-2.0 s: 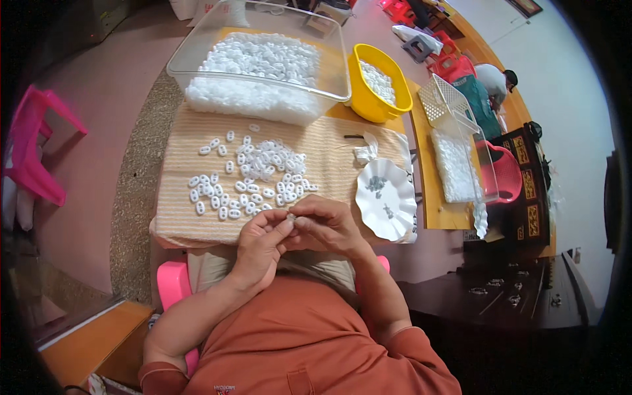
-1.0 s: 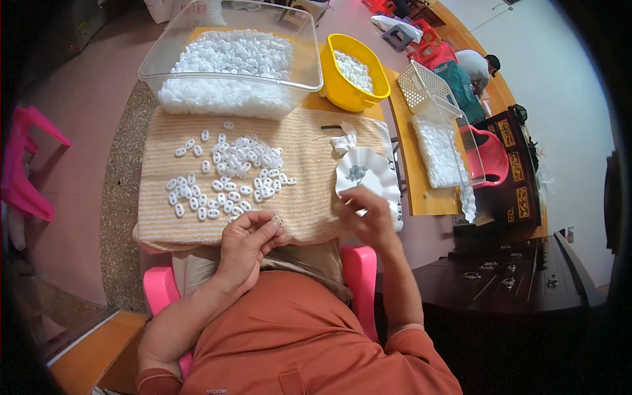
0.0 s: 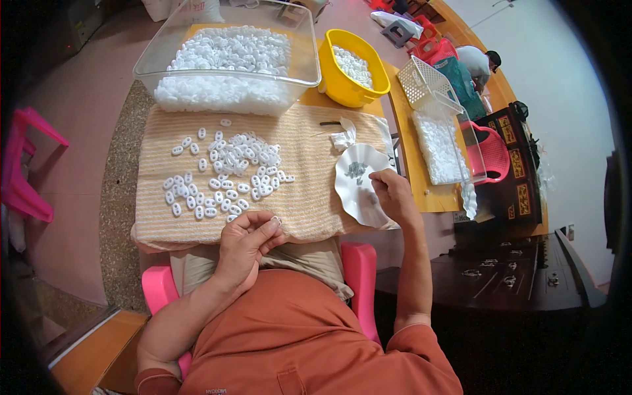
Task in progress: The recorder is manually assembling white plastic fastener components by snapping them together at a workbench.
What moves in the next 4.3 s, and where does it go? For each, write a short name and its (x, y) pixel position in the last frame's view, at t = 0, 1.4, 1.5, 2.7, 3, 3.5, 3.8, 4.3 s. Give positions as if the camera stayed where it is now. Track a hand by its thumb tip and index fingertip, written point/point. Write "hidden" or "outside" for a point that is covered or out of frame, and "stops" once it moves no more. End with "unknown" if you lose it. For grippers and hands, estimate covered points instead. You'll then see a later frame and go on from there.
right hand: (376, 181)/(374, 176) (283, 215)/(282, 216) (283, 215)/(281, 216) (285, 214)/(282, 215) (285, 216)/(281, 216) (286, 216)/(280, 216) (284, 219)/(281, 219) (280, 221)/(278, 220)

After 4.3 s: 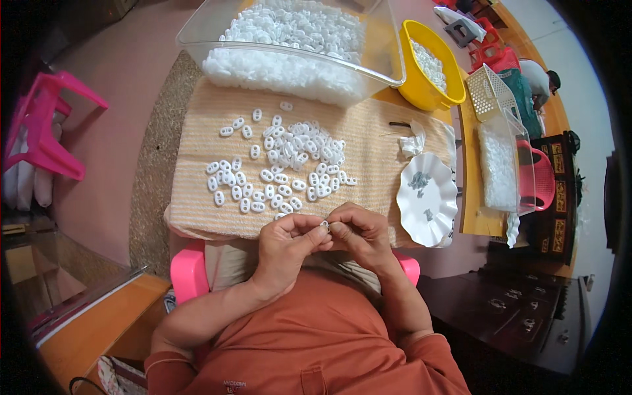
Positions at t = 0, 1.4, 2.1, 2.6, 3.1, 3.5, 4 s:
white oval two-hole fastener shell: (335, 184) (336, 185) hidden hidden hidden (344, 210) (340, 218)
right hand: (334, 226)/(331, 225) (342, 192)/(340, 179) (346, 203)/(344, 195) (350, 211)/(344, 200) (350, 208)/(344, 197) (350, 218)/(346, 199) (345, 226)/(337, 208)

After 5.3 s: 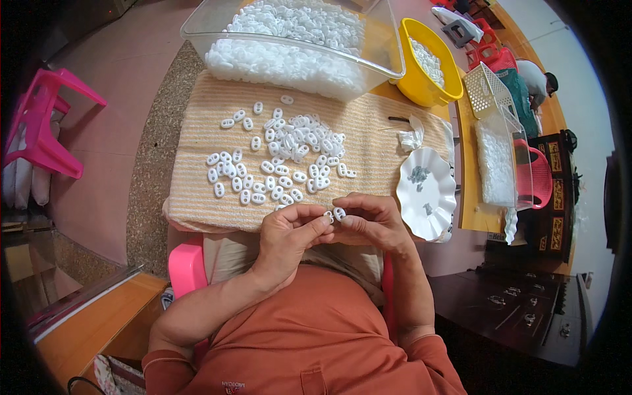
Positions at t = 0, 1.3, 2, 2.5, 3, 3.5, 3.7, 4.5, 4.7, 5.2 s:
white oval two-hole fastener shell: (339, 214) (336, 216) (336, 217) (336, 217) (337, 220) (337, 222) (338, 225) stops
left hand: (323, 219)/(325, 212) (325, 220)/(327, 213) (324, 219)/(326, 213) (325, 220)/(327, 213) (325, 222)/(327, 214) (325, 224)/(328, 216) (326, 227)/(329, 218) (331, 231)/(328, 220) (333, 233)/(325, 225) (335, 233)/(327, 228)

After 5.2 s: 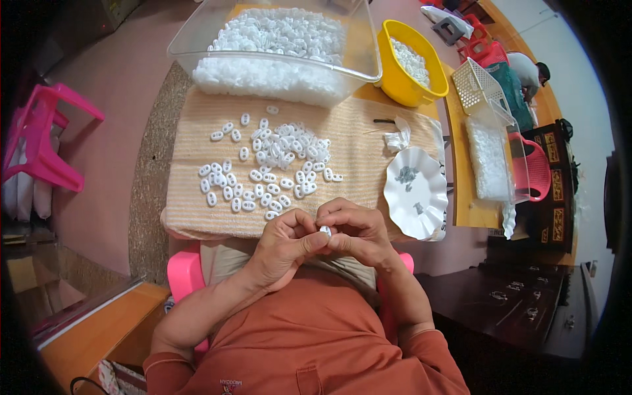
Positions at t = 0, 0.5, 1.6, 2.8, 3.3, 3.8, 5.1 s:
white oval two-hole fastener shell: (325, 231) (343, 207) hidden hidden hidden hidden hidden
small translucent plastic fastener insert: (337, 178) (337, 178) (337, 178) hidden hidden (324, 219) (329, 229)
left hand: (321, 236)/(313, 232) (318, 225)/(319, 224) (314, 222)/(320, 218) (341, 254)/(346, 248) (324, 228)/(328, 222) (318, 222)/(323, 223) (320, 228)/(323, 222)
right hand: (328, 242)/(320, 225) (348, 212)/(347, 202) (438, 176)/(439, 168) (344, 185)/(338, 175) (341, 205)/(339, 197) (330, 230)/(327, 217) (337, 238)/(336, 227)

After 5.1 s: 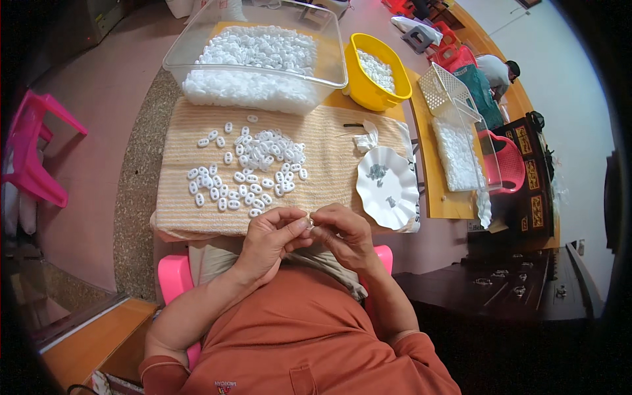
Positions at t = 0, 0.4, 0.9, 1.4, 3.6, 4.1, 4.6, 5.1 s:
small translucent plastic fastener insert: (309, 221) (316, 226) (317, 231) (316, 233) (322, 232) (315, 227) (308, 223) (305, 222)
left hand: (300, 221)/(303, 216) (310, 229)/(317, 230) (309, 231)/(314, 233) (309, 230)/(310, 230) (311, 233)/(315, 224) (312, 233)/(313, 231) (304, 225)/(307, 223) (300, 222)/(303, 217)
right hand: (317, 230)/(315, 219) (320, 228)/(321, 224) (321, 231)/(319, 229) (395, 205)/(397, 196) (334, 220)/(336, 204) (321, 230)/(318, 226) (314, 226)/(312, 225) (315, 221)/(312, 220)

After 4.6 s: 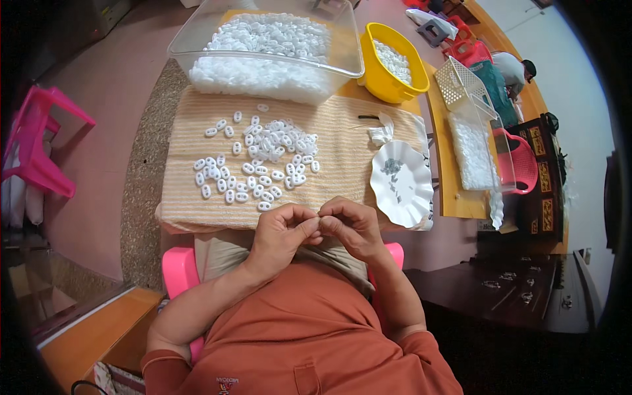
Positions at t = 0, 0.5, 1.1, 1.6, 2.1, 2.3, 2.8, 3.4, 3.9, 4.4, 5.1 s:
small translucent plastic fastener insert: (319, 218) (316, 217) (313, 216) (313, 216) (313, 217) (314, 218) (315, 221) (309, 210) stops
left hand: (315, 220)/(318, 218) (310, 217)/(313, 211) (309, 217)/(311, 211) (309, 217)/(311, 211) (309, 220)/(311, 213) (310, 222)/(311, 213) (313, 224)/(314, 217) (305, 214)/(306, 208) stops
right hand: (325, 221)/(322, 219) (326, 216)/(322, 215) (325, 216)/(321, 214) (325, 217)/(323, 217) (323, 217)/(321, 219) (323, 219)/(321, 222) (322, 220)/(321, 225) (330, 185)/(327, 180) (317, 172)/(318, 166) (320, 180)/(321, 174) (319, 181)/(315, 173)

